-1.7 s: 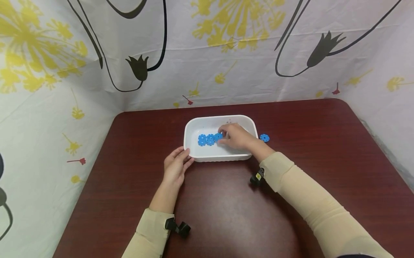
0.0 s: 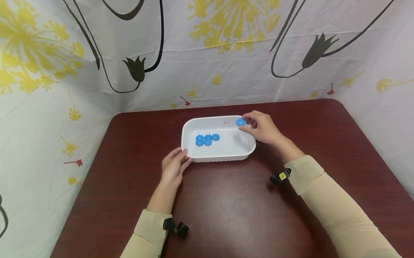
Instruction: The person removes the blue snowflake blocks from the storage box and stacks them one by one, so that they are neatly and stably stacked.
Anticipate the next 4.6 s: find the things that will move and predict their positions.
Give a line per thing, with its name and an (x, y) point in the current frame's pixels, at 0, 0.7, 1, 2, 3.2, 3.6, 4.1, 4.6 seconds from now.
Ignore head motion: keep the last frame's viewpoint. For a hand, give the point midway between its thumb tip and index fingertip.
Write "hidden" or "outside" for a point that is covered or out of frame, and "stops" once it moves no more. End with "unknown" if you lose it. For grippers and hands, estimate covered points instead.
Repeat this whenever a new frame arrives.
blue snowflake block: (241, 123) (250, 124) (255, 124) (262, 134) stops
right hand: (245, 124) (254, 125) (259, 125) (266, 135) (266, 137) (262, 124) (239, 124) (223, 128)

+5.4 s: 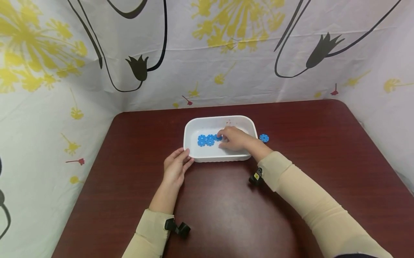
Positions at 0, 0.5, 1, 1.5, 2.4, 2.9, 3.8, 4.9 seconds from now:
blue snowflake block: (218, 138) (220, 142) (221, 141) (221, 142) (228, 125) (235, 121) (253, 117) (264, 127)
right hand: (222, 142) (223, 142) (223, 141) (223, 143) (230, 126) (237, 123) (256, 118) (267, 128)

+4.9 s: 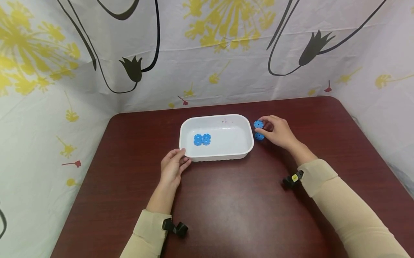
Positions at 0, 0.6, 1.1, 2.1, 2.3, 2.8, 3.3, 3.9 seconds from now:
blue snowflake block: (259, 125) (260, 133) stops
right hand: (261, 126) (263, 134) (263, 136) (249, 116) (242, 117) (227, 122) (213, 131) (209, 145)

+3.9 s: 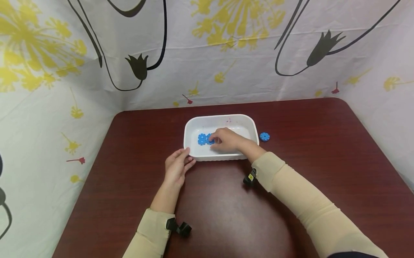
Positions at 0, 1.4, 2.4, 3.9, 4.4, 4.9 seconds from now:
blue snowflake block: (210, 142) (216, 142) (229, 128) (262, 122) (267, 127) (268, 134)
right hand: (214, 145) (218, 143) (231, 130) (264, 122) (269, 128) (270, 135)

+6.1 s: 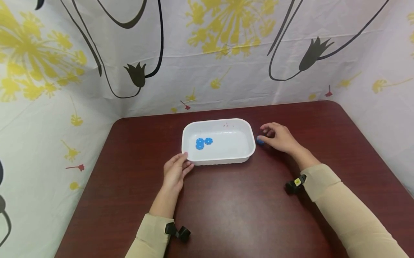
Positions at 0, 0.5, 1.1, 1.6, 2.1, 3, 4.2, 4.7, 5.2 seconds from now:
blue snowflake block: (208, 141) (208, 141) (208, 141) (208, 141) (208, 141) (208, 140) (214, 143) (214, 141) (222, 133)
right hand: (263, 134) (250, 124) (233, 124) (222, 128) (219, 129) (212, 145) (217, 144) (217, 142) (224, 135)

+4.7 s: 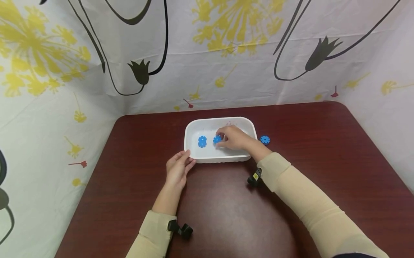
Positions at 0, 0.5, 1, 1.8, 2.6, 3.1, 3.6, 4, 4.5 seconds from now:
blue snowflake block: (217, 140) (225, 132) (234, 127) (248, 125) (260, 126) (264, 131) (266, 137) (266, 139) (264, 141)
right hand: (220, 142) (228, 134) (237, 129) (250, 127) (263, 127) (268, 132) (269, 138) (269, 139) (267, 131)

